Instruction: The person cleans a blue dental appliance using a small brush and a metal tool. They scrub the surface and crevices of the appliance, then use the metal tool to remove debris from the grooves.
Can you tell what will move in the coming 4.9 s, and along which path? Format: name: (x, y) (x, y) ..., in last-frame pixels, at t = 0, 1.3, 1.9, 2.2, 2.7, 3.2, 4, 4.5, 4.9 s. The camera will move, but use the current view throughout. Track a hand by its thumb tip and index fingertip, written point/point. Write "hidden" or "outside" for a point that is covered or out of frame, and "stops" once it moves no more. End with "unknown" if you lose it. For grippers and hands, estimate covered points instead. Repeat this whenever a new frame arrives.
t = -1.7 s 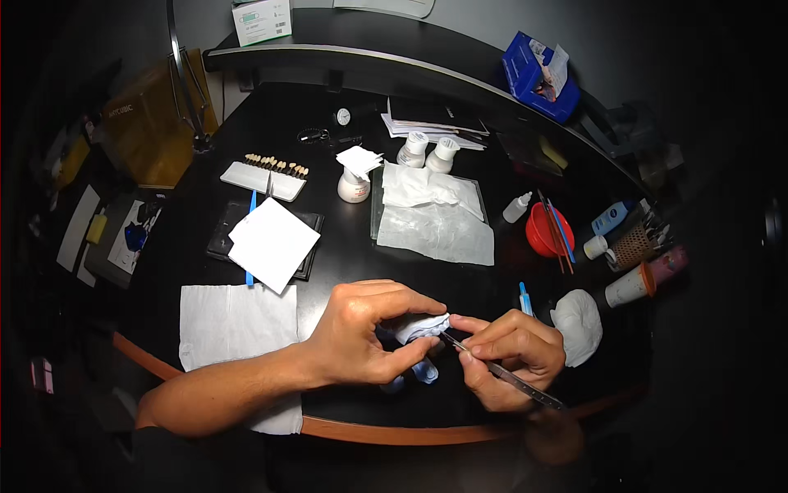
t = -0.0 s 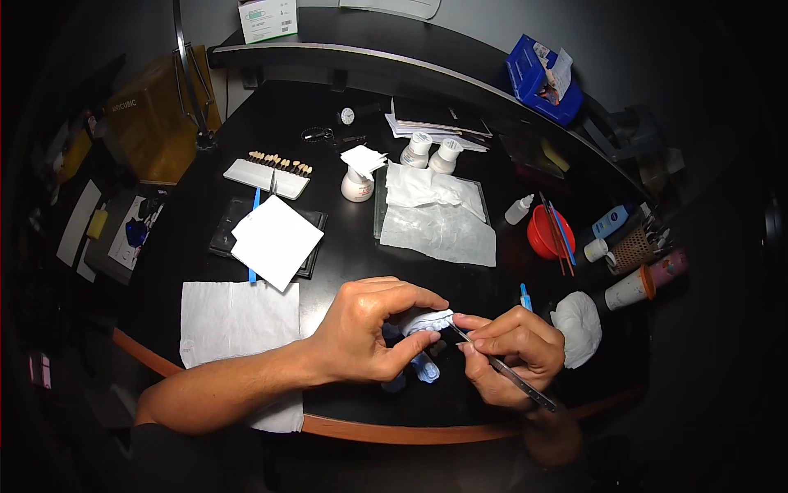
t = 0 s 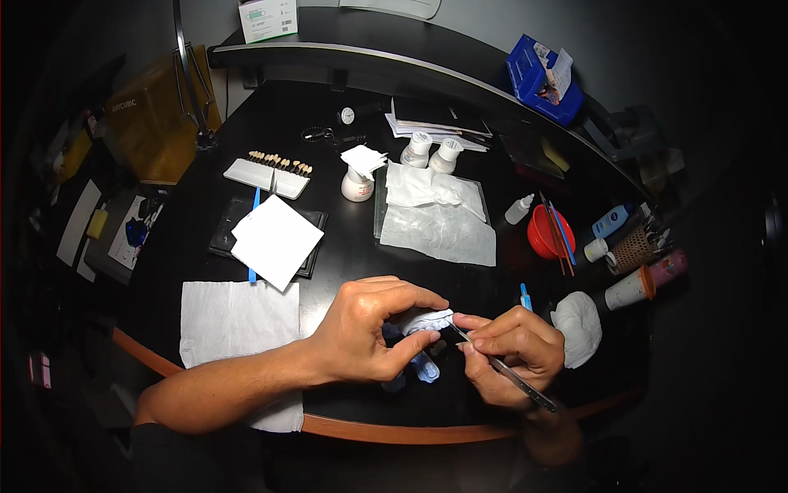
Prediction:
pale blue and white dental cast piece: (426, 322) (427, 324) (431, 319) (426, 315) (407, 284) (398, 280) (407, 285) (405, 289) (413, 292)
metal scalpel: (502, 367) (504, 370) (511, 368) (523, 362) (481, 339) (472, 304) (480, 321) (476, 331) (482, 332)
blue toothbrush: hidden hidden hidden (468, 329) (462, 326) (454, 294) (451, 291) (449, 299) (455, 299)
left hand: (433, 337)/(439, 307) (434, 340)/(440, 313) (437, 340)/(438, 308) (434, 334)/(438, 301) (409, 299)/(417, 275) (403, 297)/(406, 265) (413, 301)/(416, 270) (420, 306)/(419, 270) (411, 306)/(422, 277)
right hand: (466, 343)/(478, 348) (470, 347)/(479, 353) (469, 346)/(481, 345) (494, 336)/(492, 334) (469, 313)/(471, 309) (465, 311)/(468, 309) (464, 308)/(462, 303) (464, 313)/(462, 311) (475, 315)/(470, 307)

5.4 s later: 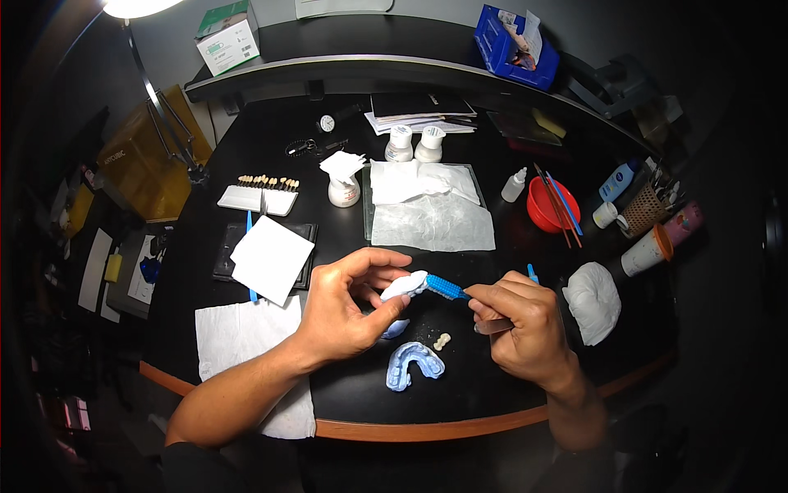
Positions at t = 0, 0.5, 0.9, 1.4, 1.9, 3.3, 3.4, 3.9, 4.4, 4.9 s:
left hand: (405, 302)/(403, 261) (405, 300)/(402, 269) (405, 295)/(401, 272) (407, 295)/(412, 269) (398, 280)/(408, 248) (414, 309)/(416, 267) stops

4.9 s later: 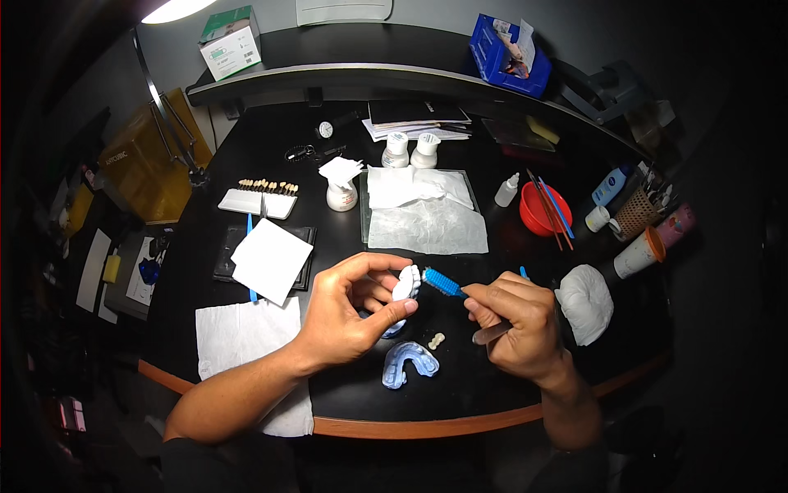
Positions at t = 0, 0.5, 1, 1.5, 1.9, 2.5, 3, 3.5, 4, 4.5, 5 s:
metal scalpel: (491, 333) (482, 334) (480, 332) (494, 328) (492, 331) (487, 337) (502, 329) (491, 335) (487, 325) (477, 323) (489, 315)
blue toothbrush: (454, 290) (451, 294) (448, 297) (458, 291) (455, 294) (452, 297) (467, 288) (455, 298) (462, 299) (463, 304) (449, 315)
left hand: (412, 307)/(409, 268) (410, 306)/(409, 268) (405, 302)/(415, 267) (397, 293)/(414, 265) stops
right hand: (467, 301)/(465, 292) (464, 305)/(462, 298) (463, 306)/(460, 297) (471, 303)/(467, 295) (470, 307)/(466, 300) (466, 311)/(466, 305) (477, 302)/(478, 297) (468, 308)/(469, 304) (474, 308)/(476, 310) (476, 318)/(479, 316) (477, 299)/(480, 312)

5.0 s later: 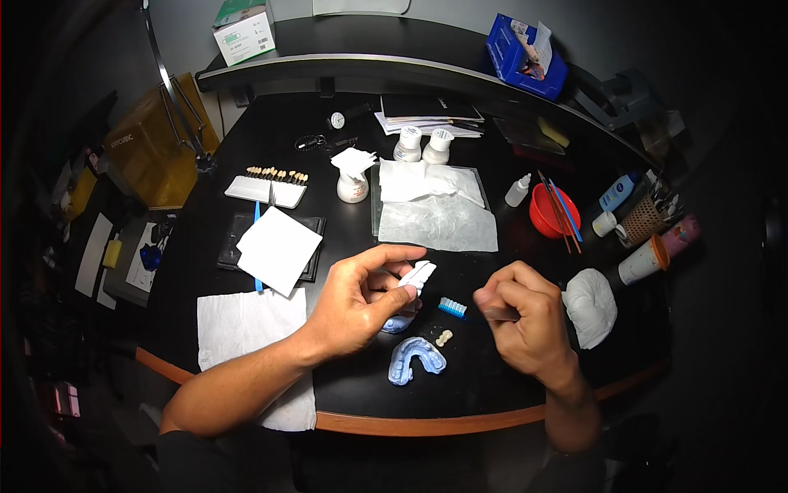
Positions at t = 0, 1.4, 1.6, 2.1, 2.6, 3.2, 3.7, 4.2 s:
pale blue and white dental cast piece: (416, 276) (428, 292) (428, 290) (431, 306) (432, 313) (430, 314) (427, 309) (427, 308)
metal scalpel: (500, 314) (506, 325) (503, 321) (502, 357) (501, 357) (500, 361) (490, 365) (491, 365)
left hand: (412, 292)/(424, 254) (420, 307)/(432, 277) (421, 305)/(434, 277) (426, 319)/(437, 290) (432, 328)/(442, 297) (432, 329)/(441, 297) (430, 326)/(437, 292) (429, 325)/(437, 291)
right hand: (489, 297)/(491, 311) (536, 346)/(474, 306) (503, 334)/(473, 305) (459, 330)/(465, 323) (457, 330)/(471, 330) (455, 332)/(470, 333) (448, 333)/(464, 337) (449, 332)/(463, 338)

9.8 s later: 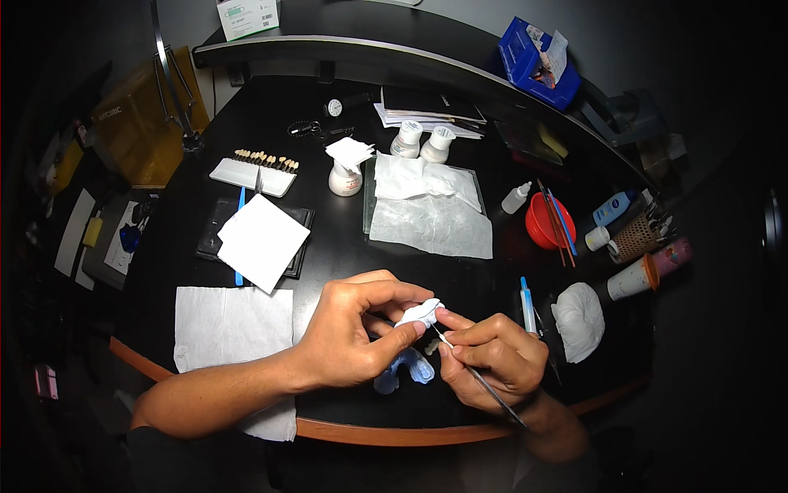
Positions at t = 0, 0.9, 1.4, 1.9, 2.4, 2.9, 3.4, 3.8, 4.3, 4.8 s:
pale blue and white dental cast piece: (420, 313) (419, 308) (394, 253) (370, 239) (397, 263) (406, 279) (405, 280) (397, 267) (378, 274) (382, 298)
metal scalpel: (479, 377) (484, 373) (548, 339) (494, 314) (496, 315) (490, 354) (475, 356) (477, 339) (516, 319) (509, 330)
blue toothbrush: hidden hidden (469, 324) (474, 316) (474, 289) (463, 304) (449, 312) (465, 316) (461, 332) (461, 332)
left hand: (420, 327)/(429, 299) (418, 322)/(430, 291) (393, 268)/(410, 235) (374, 240)/(386, 240) (396, 278)/(409, 242) (413, 298)/(418, 260) (413, 297)/(421, 259) (402, 284)/(413, 248) (380, 297)/(395, 275) (388, 309)/(397, 293)
right hand: (439, 346)/(455, 346) (447, 342)/(461, 348) (512, 292)/(493, 282) (482, 325)/(488, 315) (482, 306)/(486, 303) (465, 320)/(474, 317) (459, 326)/(466, 320) (479, 328)/(488, 327) (531, 285)/(489, 287) (552, 313)/(477, 314)

